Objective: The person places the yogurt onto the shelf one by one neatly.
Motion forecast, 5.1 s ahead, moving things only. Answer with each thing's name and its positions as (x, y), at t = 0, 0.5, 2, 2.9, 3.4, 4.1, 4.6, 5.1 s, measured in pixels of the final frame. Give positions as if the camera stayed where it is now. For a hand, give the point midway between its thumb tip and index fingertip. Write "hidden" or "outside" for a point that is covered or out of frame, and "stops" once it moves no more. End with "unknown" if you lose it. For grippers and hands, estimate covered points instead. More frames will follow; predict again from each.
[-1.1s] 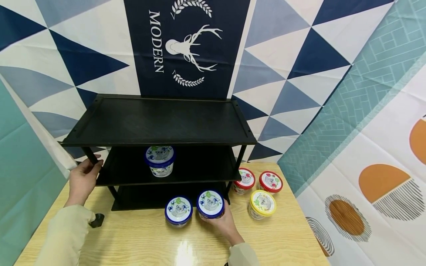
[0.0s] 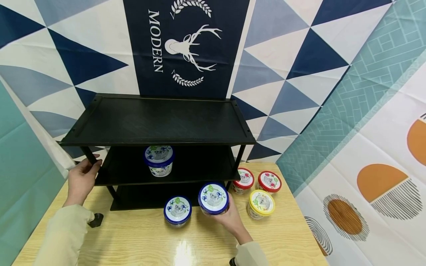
blue-lidded yogurt cup: (214, 201) (214, 200) (214, 192) (211, 188) (210, 185) (212, 181) (211, 178) (210, 175)
right hand: (222, 202) (222, 201) (223, 193) (219, 188) (218, 185) (219, 180) (219, 178) (218, 175)

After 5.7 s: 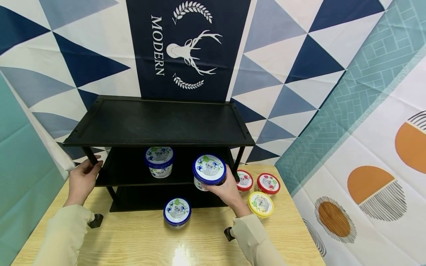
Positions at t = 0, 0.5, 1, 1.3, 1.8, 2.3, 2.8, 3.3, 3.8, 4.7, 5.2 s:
blue-lidded yogurt cup: (209, 173) (208, 170) (207, 169) (206, 168) (204, 166) (203, 164) (202, 163) (199, 163) (197, 162) stops
right hand: (217, 173) (216, 169) (215, 168) (214, 168) (212, 165) (211, 163) (211, 162) (208, 161) (206, 161) (205, 160) unknown

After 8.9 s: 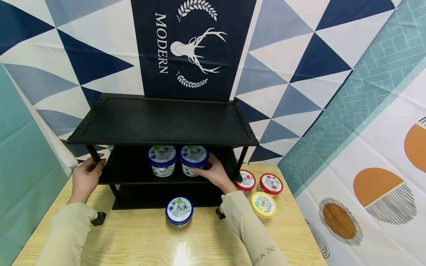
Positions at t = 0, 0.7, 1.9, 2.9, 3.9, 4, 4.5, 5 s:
right hand: (205, 160) (218, 170) (214, 198) (201, 208) (193, 212) (193, 213) (191, 213) (189, 214)

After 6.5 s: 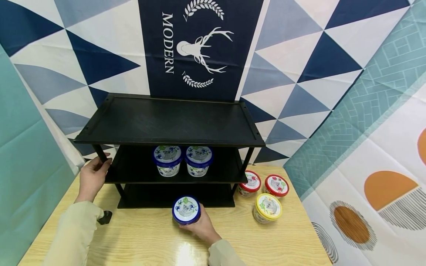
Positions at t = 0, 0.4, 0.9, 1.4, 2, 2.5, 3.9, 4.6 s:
blue-lidded yogurt cup: (186, 211) (191, 207) (201, 203) (210, 200) (219, 192) (224, 186) (231, 173) (232, 169)
right hand: (194, 213) (199, 208) (208, 204) (217, 201) (226, 193) (231, 186) (238, 173) (238, 170)

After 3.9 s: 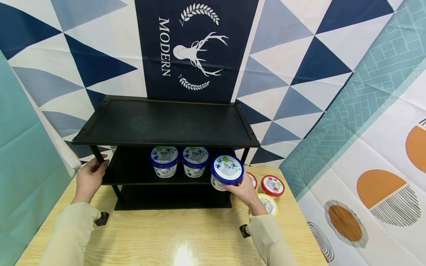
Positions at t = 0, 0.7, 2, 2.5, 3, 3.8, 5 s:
blue-lidded yogurt cup: (227, 173) (228, 169) (226, 163) stops
right hand: (234, 173) (234, 170) (231, 163) stops

